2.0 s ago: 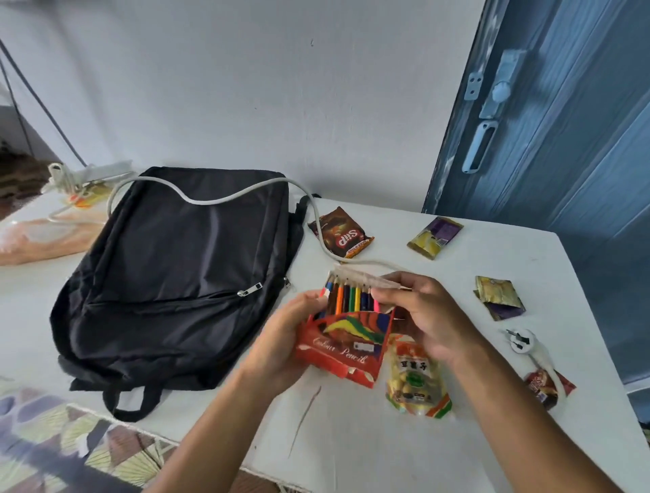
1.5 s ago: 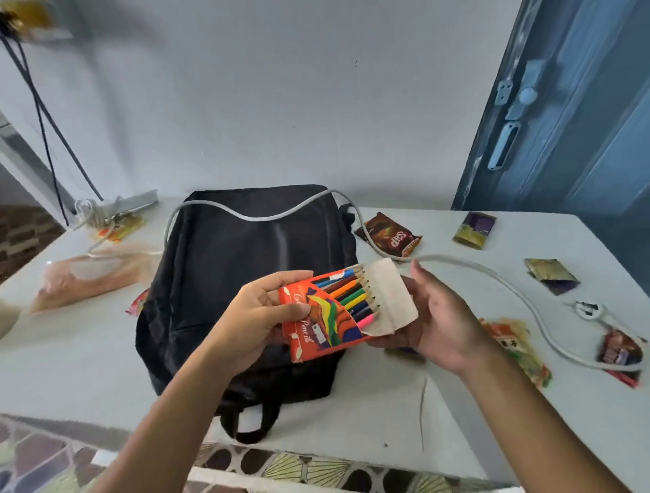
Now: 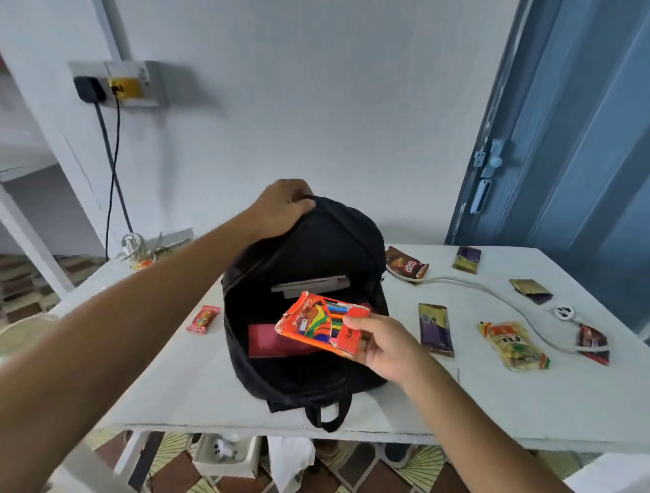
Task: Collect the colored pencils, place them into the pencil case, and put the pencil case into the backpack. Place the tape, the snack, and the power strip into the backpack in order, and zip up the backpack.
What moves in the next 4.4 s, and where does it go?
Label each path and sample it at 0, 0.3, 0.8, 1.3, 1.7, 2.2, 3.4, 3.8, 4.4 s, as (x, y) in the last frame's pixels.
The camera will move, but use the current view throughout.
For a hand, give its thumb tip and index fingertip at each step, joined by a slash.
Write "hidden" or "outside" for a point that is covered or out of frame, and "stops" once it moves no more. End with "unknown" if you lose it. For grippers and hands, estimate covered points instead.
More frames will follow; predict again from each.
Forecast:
red colored pencil box: (321, 323) (304, 287) (304, 260) (299, 255) (298, 266) hidden hidden hidden hidden
black backpack: (305, 305) (307, 289) (307, 285) (306, 282) (307, 290) (309, 313) (311, 302) stops
roll of tape: hidden (19, 336) (19, 336) (19, 336) (19, 336) (19, 336) (19, 336) (19, 340) (130, 275)
left hand: (311, 201)/(312, 206) (317, 170)/(319, 176) (311, 145)/(317, 152) (314, 146)/(320, 151) (316, 160)/(322, 165) (306, 233)/(307, 238) (166, 332)/(170, 324) (48, 349)/(41, 340) (132, 296)/(142, 275)
right hand: (338, 321)/(337, 318) (317, 287)/(315, 283) (302, 258)/(317, 261) (308, 260)/(308, 257) (309, 258)/(317, 268) (283, 351)/(283, 343) (271, 356)/(274, 340) (274, 359)/(280, 345) (280, 373)/(277, 346)

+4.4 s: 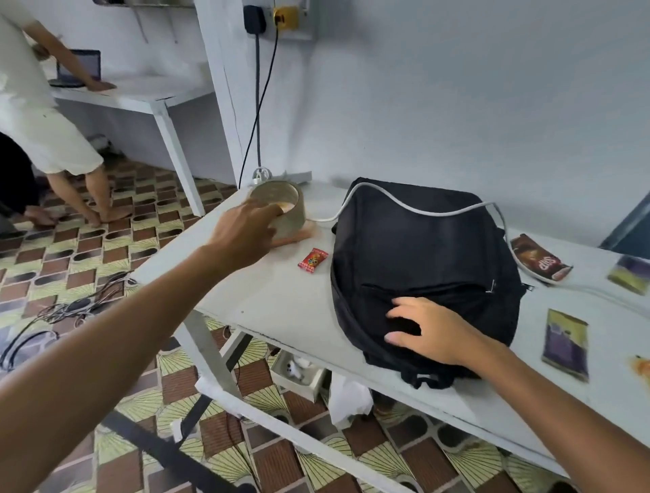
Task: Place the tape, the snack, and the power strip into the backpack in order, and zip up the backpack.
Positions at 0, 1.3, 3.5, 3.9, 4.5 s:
black backpack: (425, 274) (442, 282) (448, 266) (447, 264) (448, 275)
roll of tape: (277, 206) (415, 263) hidden hidden hidden
left hand: (270, 226)/(279, 208) (406, 267)/(396, 265) unknown
right hand: (385, 333)/(383, 306) (495, 186)/(486, 190) (471, 200)/(475, 205) (470, 205)/(472, 211) (461, 229)/(463, 236)

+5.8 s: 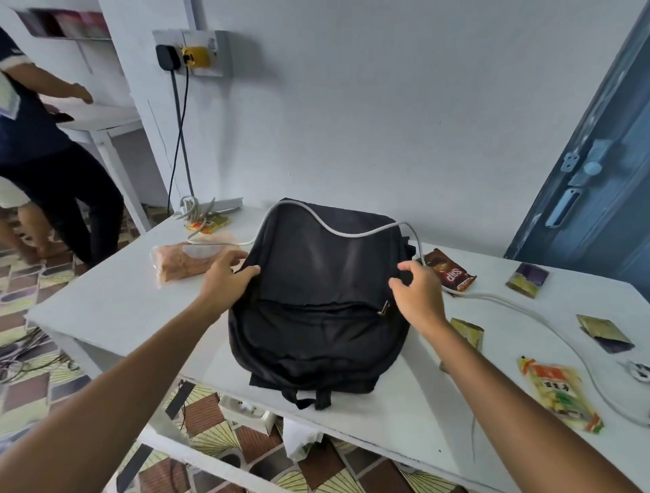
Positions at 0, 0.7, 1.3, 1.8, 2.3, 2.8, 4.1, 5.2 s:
black backpack: (320, 295) (311, 282) (311, 282) (311, 282) (311, 282) (322, 300) (321, 300) (319, 294)
small red candy packet: (230, 284) (230, 284) (230, 284) (230, 284) (226, 272) (274, 267) hidden hidden
purple and gold snack packet: (465, 336) (465, 336) (465, 336) (465, 336) (465, 336) (465, 336) (465, 336) (292, 293)
left hand: (258, 267)/(250, 257) (266, 245)/(255, 242) (288, 244)/(290, 234) (227, 280)/(232, 269) (223, 280)/(228, 271) (269, 278)/(277, 263) (326, 256)/(331, 244) (323, 252)/(332, 250)
right hand: (395, 280)/(397, 266) (340, 237)/(345, 238) (332, 252)/(335, 249) (265, 237)/(265, 241) (288, 274)/(280, 268) (336, 283)/(326, 283) (361, 247)/(362, 249) (321, 310)/(310, 306)

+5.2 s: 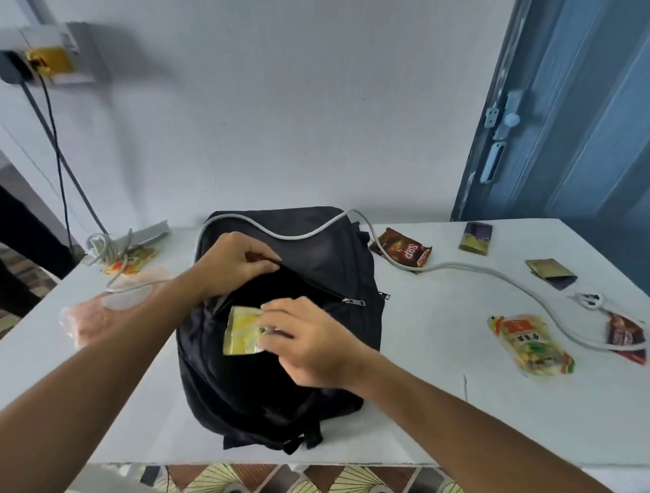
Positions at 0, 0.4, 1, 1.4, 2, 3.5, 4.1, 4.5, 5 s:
black backpack: (279, 320) (276, 320) (280, 309) (280, 302) (277, 312) (267, 308) (276, 319) stops
purple and gold snack packet: (247, 330) (250, 289) (272, 277) (272, 277) hidden hidden hidden hidden hidden
brown Siip snack bag: (402, 250) (402, 250) (396, 245) (402, 243) (306, 255) hidden hidden hidden hidden
clear yellow and orange snack pouch: (530, 345) (530, 345) (530, 345) (530, 345) (530, 345) (530, 345) (530, 345) (530, 345) (434, 334)
left hand: (273, 268)/(282, 264) (269, 242)/(276, 241) (279, 246)/(284, 249) (279, 244)/(283, 248) (277, 246)/(271, 256) (277, 231)/(282, 231) (299, 272)/(304, 262) (324, 281)/(331, 276) (323, 291)/(329, 284)
right hand: (286, 337)/(272, 336) (267, 279)/(266, 274) (405, 245)/(406, 244) (410, 252)/(422, 242) (311, 248)/(288, 228) (267, 283)/(269, 275) (309, 266)/(298, 270) (475, 313)/(479, 300) (484, 315)/(474, 313)

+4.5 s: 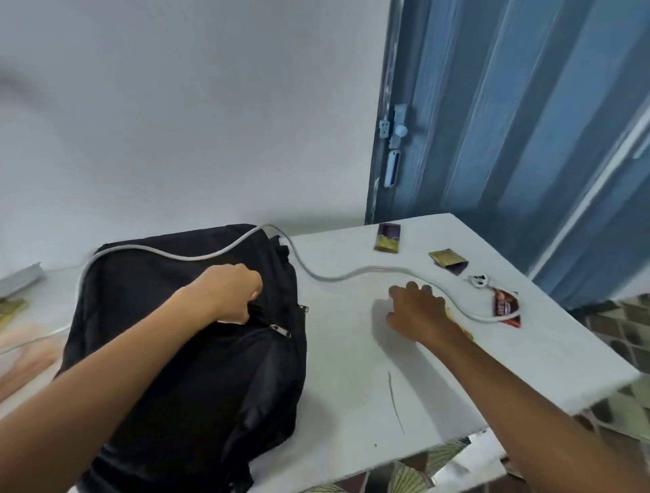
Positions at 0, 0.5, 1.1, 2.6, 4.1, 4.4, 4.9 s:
black backpack: (193, 356) (191, 359) (196, 367) (162, 331) (324, 267) stops
clear yellow and orange snack pouch: (457, 325) (369, 336) (173, 359) hidden hidden hidden hidden
red and dark brown snack packet: (507, 307) (507, 307) (507, 307) (507, 307) (498, 303) (529, 289) (479, 247)
white power strip cord with plug: (272, 227) (272, 227) (272, 227) (272, 227) (353, 274) (353, 271) (343, 273)
left hand: (242, 306)/(250, 299) (244, 316)/(251, 307) (183, 347)/(177, 352) (198, 298)/(203, 289) (498, 268)/(490, 276) (497, 299)/(482, 305) (450, 304)/(447, 299)
right hand: (392, 310)/(394, 297) (399, 311)/(391, 310) (180, 363)/(147, 372) (171, 351)/(147, 353) (501, 299)/(502, 283) (533, 285)/(528, 274) (480, 241)/(480, 227)

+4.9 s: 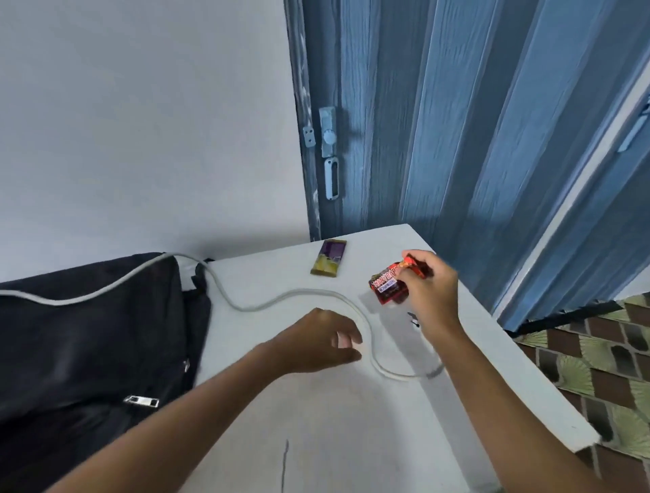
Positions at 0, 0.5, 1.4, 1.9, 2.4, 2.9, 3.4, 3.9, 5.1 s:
black backpack: (91, 366) (91, 366) (15, 465) (1, 463) (2, 418) (2, 418) (2, 418) outside outside
red and dark brown snack packet: (394, 281) (67, 351) outside hidden hidden hidden hidden hidden hidden
purple and gold snack packet: (390, 284) (390, 284) (390, 284) (390, 284) (390, 284) (357, 286) (167, 332) outside outside
left hand: (359, 353)/(360, 345) outside/(9, 389) outside outside (210, 341)/(223, 319) (224, 335)/(239, 312) (33, 373)/(43, 353) outside (40, 403)/(67, 367)
right hand: (402, 270)/(401, 254) (96, 325)/(82, 304) outside/(1, 378) outside (345, 291)/(345, 283) (363, 288)/(370, 292) (184, 314)/(167, 307) outside outside

